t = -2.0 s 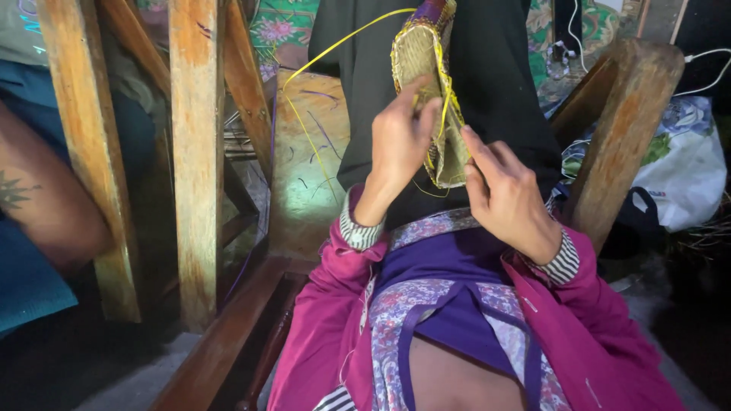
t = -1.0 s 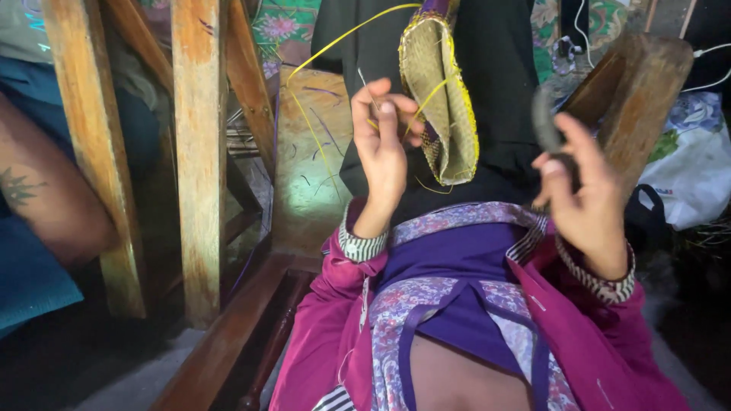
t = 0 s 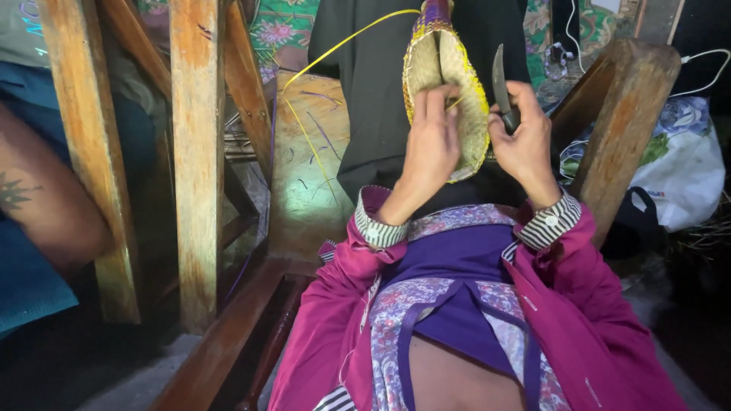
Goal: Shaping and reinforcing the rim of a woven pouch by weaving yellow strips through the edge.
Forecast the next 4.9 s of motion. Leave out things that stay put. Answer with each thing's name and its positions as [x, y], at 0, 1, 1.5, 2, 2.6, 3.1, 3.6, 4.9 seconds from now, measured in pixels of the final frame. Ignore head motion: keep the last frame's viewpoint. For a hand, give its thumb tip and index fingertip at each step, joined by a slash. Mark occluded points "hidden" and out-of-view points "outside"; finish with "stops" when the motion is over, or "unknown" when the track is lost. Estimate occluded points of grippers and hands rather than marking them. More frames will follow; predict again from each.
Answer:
woven pouch with yellow rim: [445, 89] [438, 100] [418, 89] [443, 91] stops
curved knife with dark handle: [504, 97] [487, 110] [491, 129] [495, 147] [471, 150] [452, 153] stops
short yellow strip: [457, 102] [430, 119] [464, 196] [360, 158] [463, 140] [445, 191] [425, 190] hidden
long thin yellow strip: [297, 74] [297, 74] [297, 74] [297, 74] [297, 74] [297, 74] [297, 74] [504, 173]
flat metal needle: hidden hidden [446, 151] [381, 124] [435, 181] [469, 217] [488, 266] hidden
left hand: [453, 108]/[456, 92] [420, 136]/[419, 134] [455, 182]/[455, 179] [364, 157]/[370, 158] [414, 136]/[427, 136] [427, 147]/[434, 166] [399, 128]/[403, 139] [451, 331]/[438, 324]
right hand: [491, 119]/[497, 89] [499, 122]/[478, 87] [466, 134]/[443, 115] [494, 157]/[481, 127] [511, 138]/[480, 130] [447, 195]/[439, 190] [448, 225]/[440, 224] [540, 74]/[517, 75]

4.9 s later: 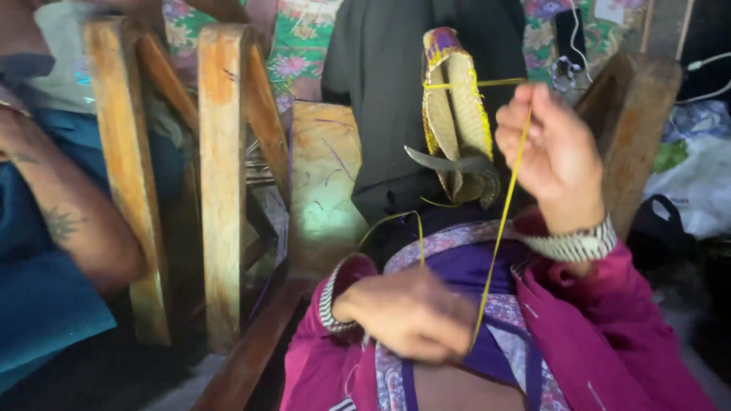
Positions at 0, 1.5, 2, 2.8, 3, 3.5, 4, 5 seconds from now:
curved knife with dark handle: [459, 166] [447, 172] [441, 164] [509, 138] [536, 140] [550, 168] [517, 166] [459, 162]
long thin yellow strip: [511, 188] [402, 189] [397, 206] [434, 212] [405, 141] [387, 171] [472, 70] [614, 114]
left hand: [461, 339]/[448, 333] [388, 142]/[384, 132] [403, 149]/[400, 146] [429, 173]/[434, 151] [349, 142]/[346, 133] [482, 183]/[486, 166] [307, 123]/[307, 122] [436, 183]/[435, 178]
right hand: [536, 97]/[515, 99] [452, 178]/[446, 170] [446, 171]/[452, 157] [477, 158]/[481, 159] [513, 155]/[525, 158] [507, 185]/[511, 177] [512, 211]/[511, 172] [458, 168]/[469, 196]

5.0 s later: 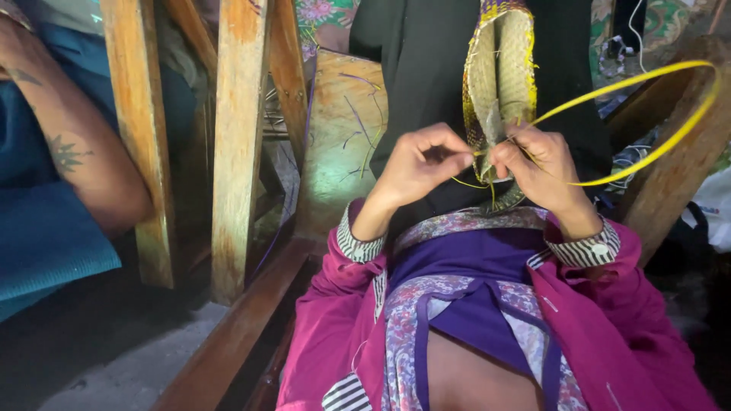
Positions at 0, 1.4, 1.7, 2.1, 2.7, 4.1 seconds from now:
curved knife with dark handle: [496, 139] [572, 160] [535, 150] [526, 134] [542, 112] [559, 152]
long thin yellow strip: [702, 97] outside stops
tapered yellow strip: hidden hidden [324, 215] [448, 144] [474, 135] [424, 135]
left hand: [469, 160]/[469, 154] [358, 161]/[355, 160] [395, 188]/[392, 188] [458, 140]/[471, 153] [458, 143]/[459, 144] [493, 156]/[490, 144]
right hand: [495, 145]/[502, 178] [541, 175]/[533, 152] [508, 172]/[509, 128] [493, 146]/[489, 137] [495, 132]/[496, 126] [507, 144]/[505, 141]

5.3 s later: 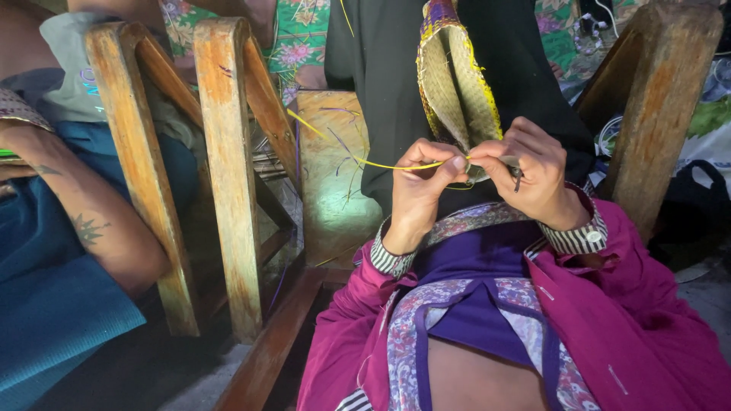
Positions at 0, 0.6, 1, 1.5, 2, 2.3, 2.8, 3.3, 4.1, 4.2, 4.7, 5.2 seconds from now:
curved knife with dark handle: [517, 175] [499, 199] [497, 182] [431, 161] [457, 159] stops
tapered yellow strip: [388, 167] [408, 179] [382, 243] [379, 168] [397, 171] [407, 174] [386, 142] [388, 144] [405, 146] stops
flat metal needle: hidden hidden hidden hidden hidden hidden [464, 155] [457, 150] [483, 132] [483, 132] [485, 131] [479, 134]
left hand: [464, 161]/[453, 158] [476, 175]/[470, 162] [465, 191]/[465, 179] [419, 159]/[420, 153] [455, 163]/[456, 158] [463, 168]/[465, 162] [420, 136]/[429, 133] [427, 137]/[435, 133] [447, 147]/[457, 144] [447, 147]/[457, 144] [447, 151]/[457, 149] [447, 153]/[451, 145]
right hand: [471, 150]/[469, 149] [475, 161]/[475, 158] [486, 181]/[484, 174] [457, 155]/[455, 143] [462, 161]/[458, 157] [470, 163]/[468, 163] [465, 155]/[447, 149] [454, 158]/[450, 153] [502, 117]/[518, 107] [505, 116]/[519, 106] [501, 116]/[511, 106] [495, 122]/[509, 107]

